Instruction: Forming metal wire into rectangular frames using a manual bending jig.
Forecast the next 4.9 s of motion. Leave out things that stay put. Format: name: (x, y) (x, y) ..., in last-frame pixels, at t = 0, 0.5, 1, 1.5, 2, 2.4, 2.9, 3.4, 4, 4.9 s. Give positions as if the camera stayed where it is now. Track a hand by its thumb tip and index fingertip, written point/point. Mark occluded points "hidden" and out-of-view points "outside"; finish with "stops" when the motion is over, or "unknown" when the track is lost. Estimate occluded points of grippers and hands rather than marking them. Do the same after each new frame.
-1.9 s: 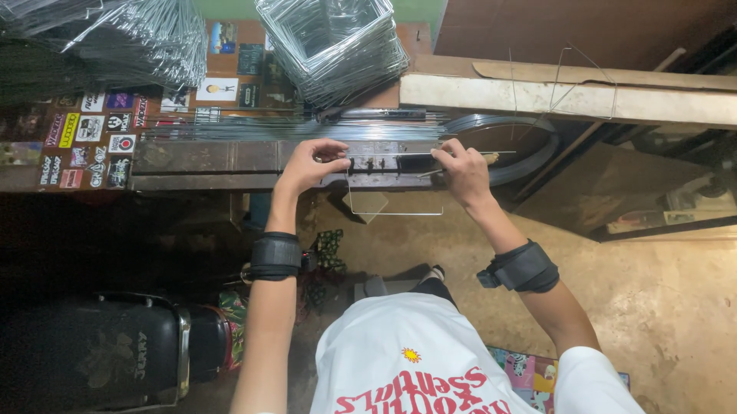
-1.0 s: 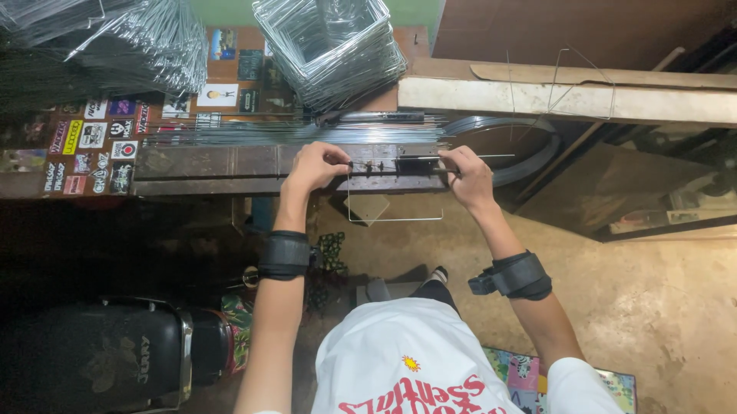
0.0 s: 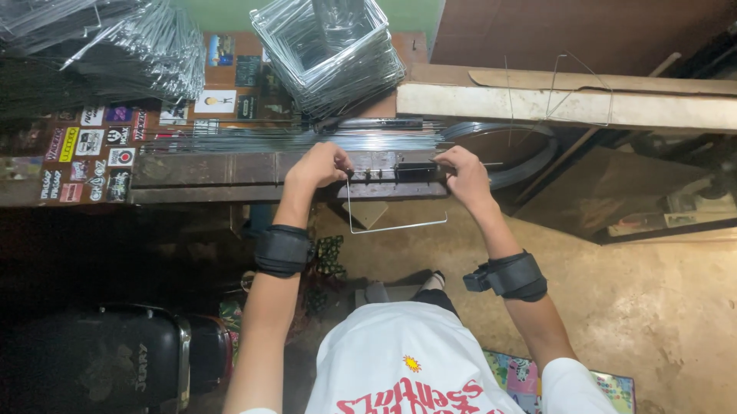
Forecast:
slim wire bending lever tool: (447, 168) (434, 170) (434, 171) (434, 174) (436, 178) (494, 163) (487, 152) (480, 135) (462, 131) (455, 130)
right hand: (450, 174)/(438, 158) (435, 178)/(429, 162) (430, 177)/(429, 163) (429, 177)/(429, 165) (432, 182)/(428, 161) (458, 166)/(465, 144) (456, 166)/(466, 163) (450, 168)/(465, 160) (442, 169)/(453, 154) (438, 167)/(450, 148)

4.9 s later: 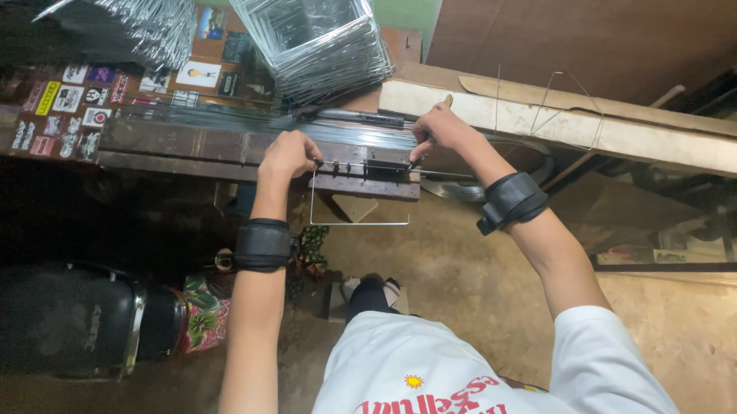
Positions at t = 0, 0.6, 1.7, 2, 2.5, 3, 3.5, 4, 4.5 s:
slim wire bending lever tool: (433, 127) (426, 125) (443, 149) (446, 155) (453, 161) (447, 149) (445, 156) (442, 169) (442, 178)
right hand: (412, 163)/(428, 146) (410, 162)/(421, 140) (415, 165)/(431, 159) (417, 166)/(435, 162) (419, 168)/(436, 168) (416, 165)/(435, 158) (412, 165)/(429, 162) (407, 167)/(429, 170) (404, 168)/(424, 175)

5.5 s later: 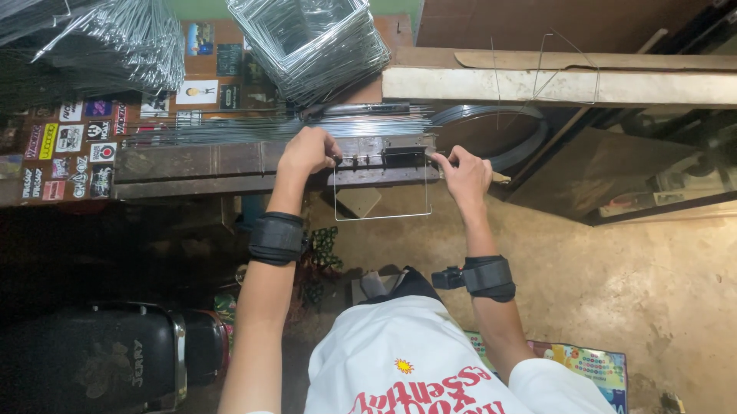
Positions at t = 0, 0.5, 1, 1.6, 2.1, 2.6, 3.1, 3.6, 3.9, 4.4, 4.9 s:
slim wire bending lever tool: (472, 170) (470, 170) (470, 166) (474, 161) (473, 165) (475, 164) (472, 172) (471, 167) (463, 172) (449, 195) (468, 172)
left hand: (333, 165)/(335, 154) (332, 165)/(337, 155) (333, 165)/(338, 154) (334, 165)/(339, 155) (335, 165)/(338, 154) (335, 166)/(339, 154) (333, 166)/(337, 156) (334, 166)/(338, 156) (335, 167)/(338, 157) (334, 165)/(336, 151) (353, 172)/(346, 151)
right hand: (432, 155)/(452, 168) (433, 153)/(451, 167) (433, 154)/(451, 165) (437, 154)/(455, 162) (440, 155)/(454, 164) (437, 154)/(455, 163) (435, 156)/(450, 167) (436, 161)/(448, 167) (443, 175)/(451, 181) (430, 208)/(428, 204) (440, 173)/(441, 169)

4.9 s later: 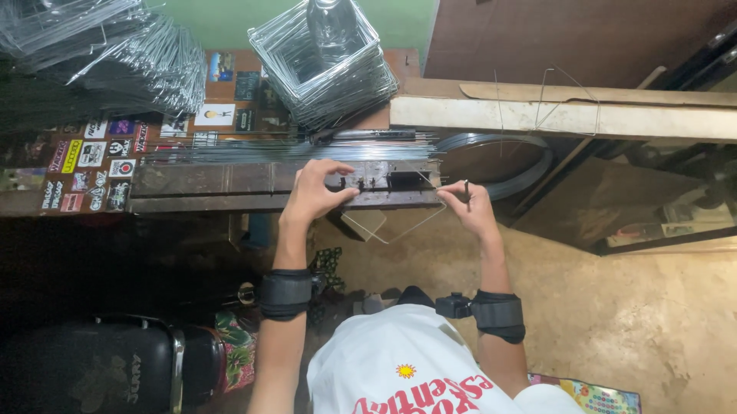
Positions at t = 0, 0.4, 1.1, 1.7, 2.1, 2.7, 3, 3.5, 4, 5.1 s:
bent metal wire frame: (386, 195) (402, 213) (405, 220) stops
slim wire bending lever tool: (468, 194) (443, 178) (441, 179) (463, 183) (465, 182) (483, 149) (469, 141) (431, 125) (447, 128) (464, 172)
left hand: (355, 191)/(350, 170) (376, 184)/(375, 170) (377, 191)/(372, 174) (368, 190)/(374, 179) (375, 186)/(376, 171) (373, 170)/(375, 171) (371, 172)/(376, 172) (373, 169)/(374, 173) (373, 182)/(374, 174) (370, 188)/(377, 178)
right hand: (441, 195)/(441, 191) (424, 178)/(427, 176) (423, 174)/(426, 170) (453, 180)/(459, 177) (458, 185)/(455, 178) (449, 179)/(458, 172) (445, 178)/(453, 165) (426, 159)/(416, 146) (439, 172)/(445, 153) (444, 181)/(454, 178)

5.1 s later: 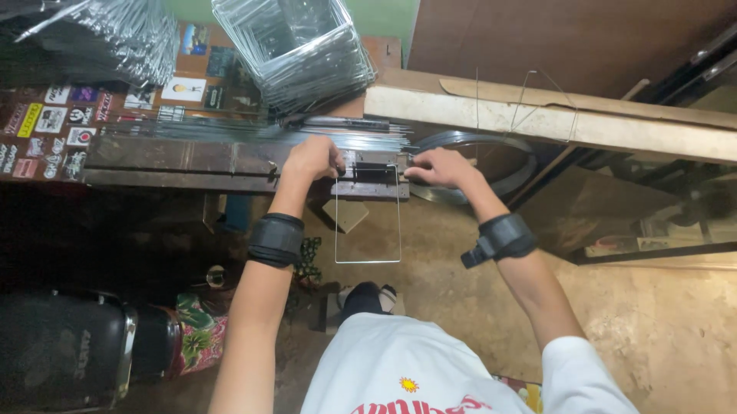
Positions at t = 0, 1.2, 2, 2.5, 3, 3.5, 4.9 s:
bent metal wire frame: (367, 215) (368, 216) (371, 216) (370, 217) (376, 213) (399, 198) (355, 146)
slim wire bending lever tool: (428, 166) (444, 193) (433, 190) (434, 188) (407, 205) (440, 175) (409, 135)
left hand: (332, 177)/(339, 167) (340, 179)/(343, 167) (340, 178)/(346, 167) (338, 178)/(344, 163) (342, 179)/(345, 160) (352, 190)/(355, 164) (327, 117)/(315, 120)
right hand: (406, 173)/(419, 172) (408, 179)/(427, 194) (409, 193)/(419, 194) (424, 197)/(436, 205) (397, 221)/(400, 220) (422, 173)/(422, 169) (387, 132)/(384, 122)

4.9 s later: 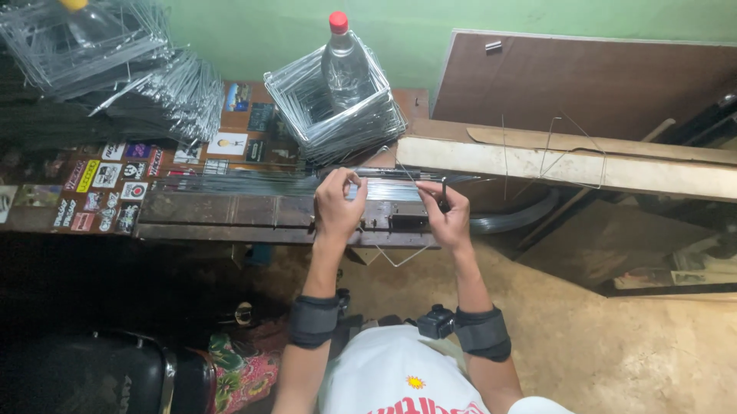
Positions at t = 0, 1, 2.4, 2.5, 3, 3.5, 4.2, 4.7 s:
bent metal wire frame: (391, 207) (379, 218) (381, 228) (383, 229) (380, 227) (366, 182) (347, 83) (342, 75)
slim wire bending lever tool: (443, 195) (449, 222) (440, 218) (436, 219) (440, 224) (437, 215) (436, 111) (415, 69)
left hand: (364, 181)/(353, 185) (322, 181)/(314, 215) (343, 188)/(339, 204) (351, 191)/(346, 204) (336, 186)/(334, 205) (299, 184)/(313, 191) (291, 118)/(304, 115) (307, 99)/(308, 114)
right hand: (422, 192)/(419, 183) (429, 206)/(429, 198) (414, 212)/(411, 215) (408, 216)/(406, 218) (415, 217)/(412, 217) (419, 215)/(423, 197) (420, 109)/(404, 115) (402, 65)/(404, 82)

